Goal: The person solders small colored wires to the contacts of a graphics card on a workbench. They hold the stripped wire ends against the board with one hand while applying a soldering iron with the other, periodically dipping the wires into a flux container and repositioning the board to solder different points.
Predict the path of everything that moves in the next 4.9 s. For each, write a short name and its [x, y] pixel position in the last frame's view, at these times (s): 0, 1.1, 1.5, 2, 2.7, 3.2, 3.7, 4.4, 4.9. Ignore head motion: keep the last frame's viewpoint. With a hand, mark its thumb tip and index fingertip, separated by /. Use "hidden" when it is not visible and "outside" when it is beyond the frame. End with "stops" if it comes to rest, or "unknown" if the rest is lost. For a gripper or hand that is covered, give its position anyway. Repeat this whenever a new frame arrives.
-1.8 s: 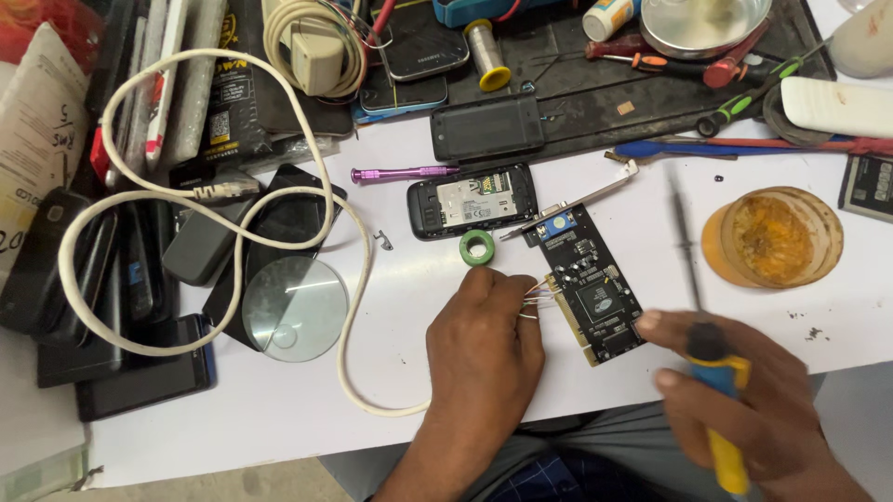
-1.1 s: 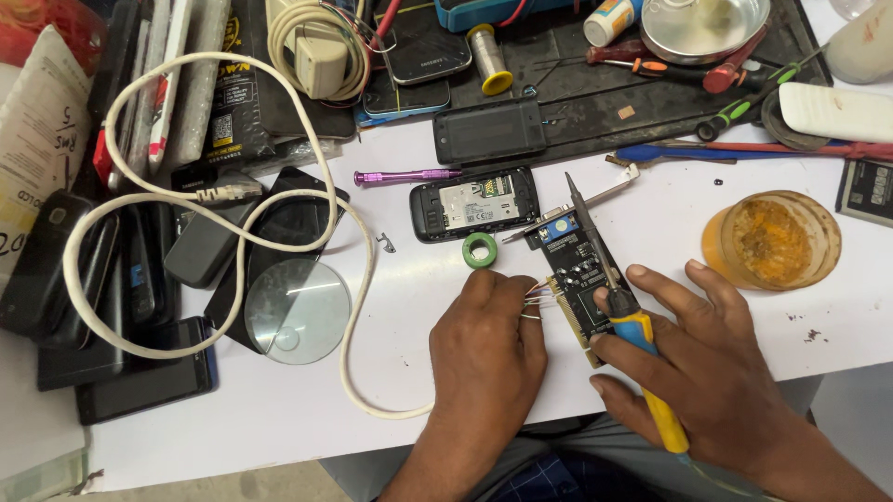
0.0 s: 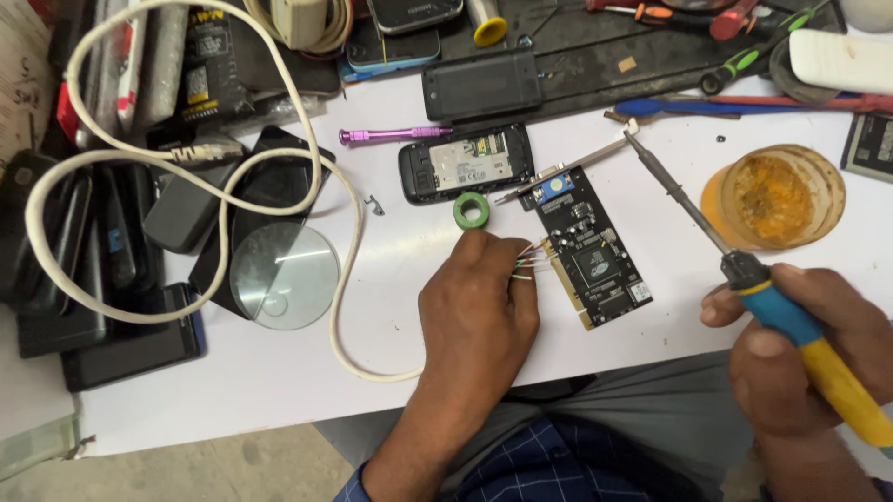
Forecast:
blue and yellow soldering iron: [749, 278] [668, 338] [664, 336] [662, 336] [674, 339] [667, 340] [666, 342] [702, 305] [671, 271]
white cable with colored wire ends: [356, 198] [352, 230] [349, 230] [350, 231] [350, 234] [349, 234] [348, 236] [340, 227] [321, 193]
left hand: [523, 264]/[524, 251] [505, 293]/[506, 276] [501, 292]/[502, 275] [501, 293]/[504, 275] [501, 296]/[504, 277] [501, 296]/[503, 277] [501, 299]/[504, 279] [498, 296]/[502, 276] [495, 273]/[499, 248]
right hand: [773, 327]/[785, 284] [686, 361]/[698, 331] [682, 357]/[697, 329] [690, 361]/[703, 324] [691, 362]/[705, 341] [685, 365]/[697, 334] [686, 363]/[701, 338] [679, 365]/[699, 329] [631, 321]/[623, 303]

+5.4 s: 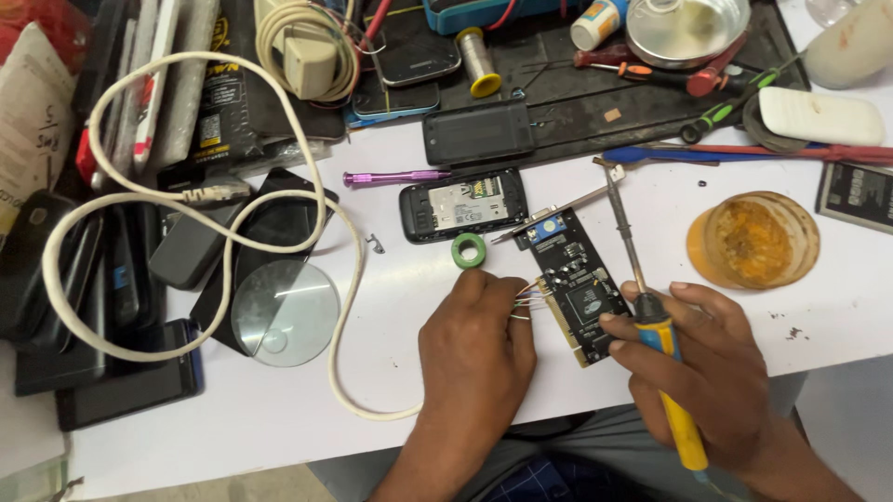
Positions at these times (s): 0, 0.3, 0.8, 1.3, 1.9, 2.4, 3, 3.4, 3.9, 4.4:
blue and yellow soldering iron: [650, 314] [654, 306] [651, 306] [635, 301] [615, 295] [635, 303] [634, 348] [606, 361] [723, 392] [652, 383]
black graphics card: [578, 284] [580, 279] [579, 278] [570, 275] [564, 274] [571, 282] [567, 318] [550, 336] [599, 325] [568, 326]
white cable with colored wire ends: [356, 234] [359, 226] [358, 227] [349, 221] [344, 222] [354, 235] [323, 298] [291, 327] [274, 343] [294, 327]
left hand: [517, 309]/[522, 291] [519, 301]/[524, 283] [518, 302]/[523, 284] [509, 298]/[512, 278] [497, 298]/[503, 275] [505, 296]/[505, 288] [472, 346]/[468, 340] [436, 379]/[429, 370] [405, 403]/[399, 395] [474, 398]/[466, 387]
right hand: [631, 357]/[625, 346] [631, 347]/[627, 337] [629, 351]/[624, 339] [619, 337]/[606, 332] [609, 341]/[583, 321] [600, 365]/[603, 334] [575, 426]/[596, 376] [538, 447]/[561, 384] [647, 434]/[663, 407] [562, 426]/[594, 396]

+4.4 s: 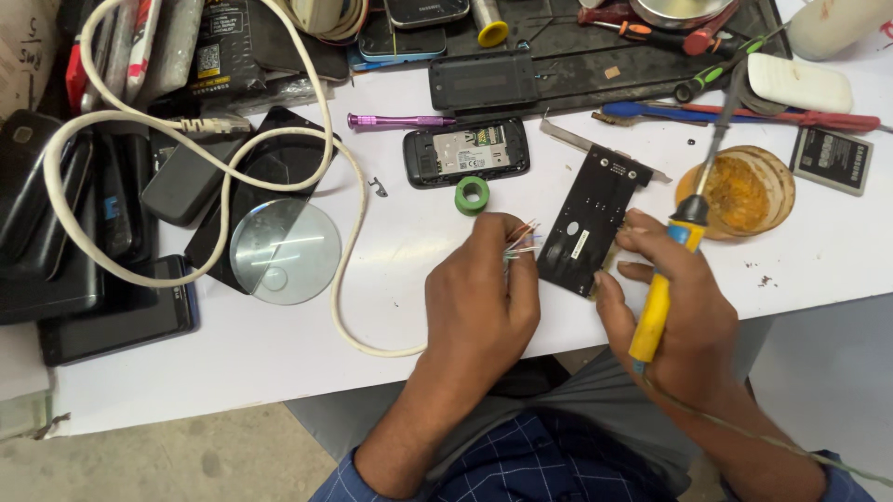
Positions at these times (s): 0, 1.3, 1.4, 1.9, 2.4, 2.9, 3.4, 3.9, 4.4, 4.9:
blue and yellow soldering iron: [689, 218] [824, 225] [835, 223] [837, 238] [814, 226] [799, 227] [796, 228] [795, 228] [792, 231] [786, 248]
black graphics card: [592, 219] [665, 176] stops
white cable with colored wire ends: [360, 174] [502, 126] [512, 121] [511, 125] [508, 133] stops
left hand: [524, 246]/[517, 238] [657, 191]/[652, 199] [665, 180]/[659, 187] [663, 169]/[657, 172] [661, 176]/[655, 177] [657, 174]/[651, 178] stops
right hand: [598, 278]/[639, 231] [871, 251]/[852, 220] [883, 250]/[860, 218] outside/[863, 236] [870, 238]/[856, 215] [850, 236]/[841, 218] [849, 238]/[840, 218] [850, 238]/[838, 218] [837, 242]/[833, 221] [817, 262]/[831, 247]

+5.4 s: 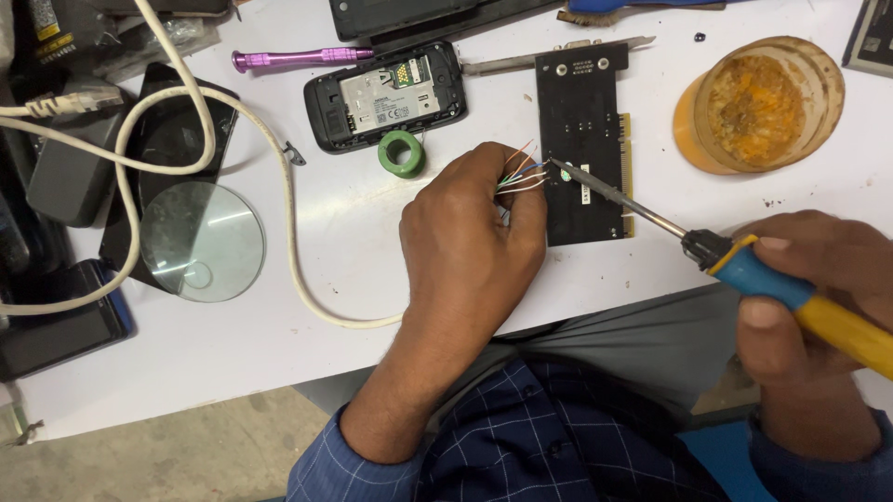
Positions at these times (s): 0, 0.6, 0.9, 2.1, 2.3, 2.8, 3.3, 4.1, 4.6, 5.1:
blue and yellow soldering iron: [714, 252] [717, 254] [718, 253] [726, 240] [728, 240] [730, 241] [730, 242] [737, 243] [834, 208] [850, 183]
white cable with colored wire ends: [285, 155] [285, 156] [285, 154] [286, 155] [286, 155] [288, 155] [287, 155] [287, 155] [258, 112] [255, 70]
left hand: [525, 177]/[522, 182] [527, 178]/[522, 185] [526, 177]/[520, 183] [527, 179]/[523, 184] [527, 179]/[523, 184] [528, 178]/[525, 183] [529, 179]/[523, 185] [530, 180]/[524, 185] [529, 152]/[524, 154] [533, 129]/[528, 127]
right hand: [746, 286]/[781, 247] [748, 288]/[783, 252] [746, 285]/[780, 251] [778, 275]/[785, 230] [779, 276]/[787, 227] [782, 274]/[787, 231] [780, 275]/[784, 232] [792, 272]/[799, 230] outside/[874, 208] outside/[892, 186]

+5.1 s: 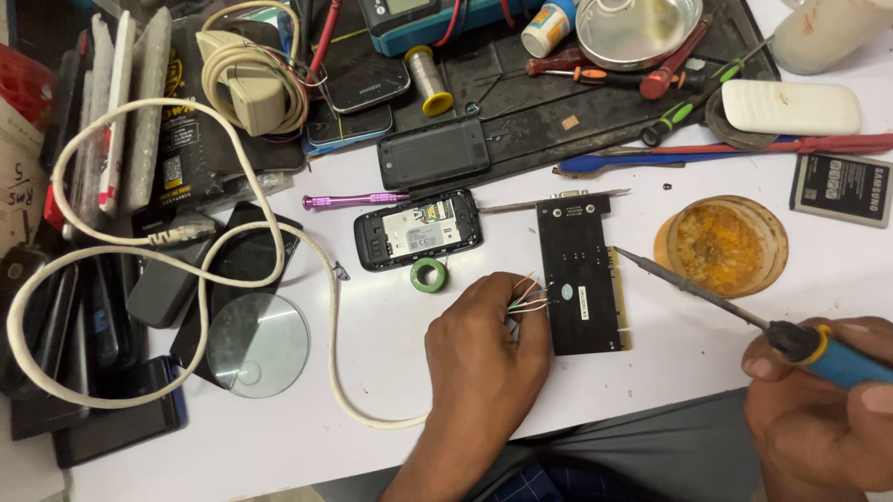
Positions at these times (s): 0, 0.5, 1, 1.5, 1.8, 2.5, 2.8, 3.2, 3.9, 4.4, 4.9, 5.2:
blue and yellow soldering iron: [800, 343] [810, 352] [812, 390] [812, 408] [812, 415] [796, 432] [724, 434] [512, 387] [467, 448] [551, 481] [678, 419] [685, 417]
black graphics card: [580, 276] [580, 276] [579, 290] [537, 325] [560, 364] [530, 382] [530, 382] [510, 369] [506, 356] [549, 317] stops
white cable with colored wire ends: [329, 262] [341, 277] [333, 325] [324, 343] [318, 360] [311, 370] [295, 367] [236, 387] [197, 386] [222, 396] [271, 369] [300, 352]
small green spool: [428, 275] [428, 275] [428, 275] [428, 275] [428, 275] [428, 275] [428, 275] [428, 275] [428, 275] [428, 275] [410, 257] [402, 271]
left hand: [531, 301]/[528, 297] [540, 310]/[536, 310] [621, 380]/[531, 328] [548, 432]/[490, 379] [496, 457]/[505, 383] [468, 501]/[474, 470] outside/[454, 481] outside [354, 493]/[360, 481] [378, 452]/[386, 438] [414, 375]/[414, 357] [448, 365]/[444, 360]
right hand: [862, 377]/[835, 348] [889, 397]/[850, 361] outside/[857, 400] outside/[857, 421] outside/[847, 425] outside/[831, 445] outside/[685, 431] [500, 478]/[485, 436] outside/[428, 481] outside outside/[716, 443] [733, 487]/[741, 419]

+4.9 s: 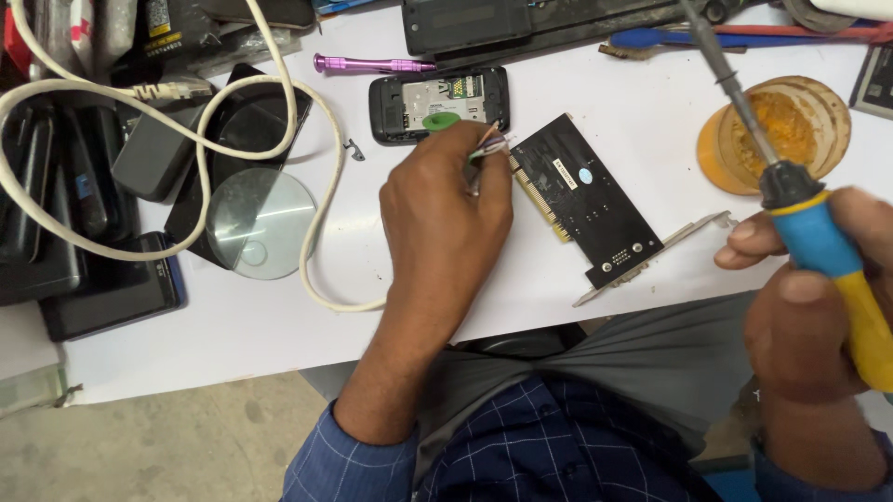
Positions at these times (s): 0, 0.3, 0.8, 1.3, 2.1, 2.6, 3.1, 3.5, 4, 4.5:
blue and yellow soldering iron: [793, 192] [788, 204] [765, 198] [727, 192] [657, 198] [656, 190] [657, 187] [689, 166] [709, 176] [665, 181]
white cable with colored wire ends: [336, 130] [367, 119] [361, 115] [342, 115] [325, 116] stops
left hand: [494, 152]/[492, 138] [528, 152]/[521, 152] [520, 156]/[523, 129] [501, 151]/[499, 141] [487, 154]/[486, 144] [489, 150]/[487, 140] stops
right hand: [811, 276]/[830, 216] [841, 259]/[856, 199] [830, 242]/[827, 193] [784, 234]/[789, 187] [693, 222]/[723, 190] [695, 211]/[724, 180] [697, 209]/[722, 179] [750, 204]/[755, 152] [752, 205]/[768, 179] [695, 200]/[738, 170]

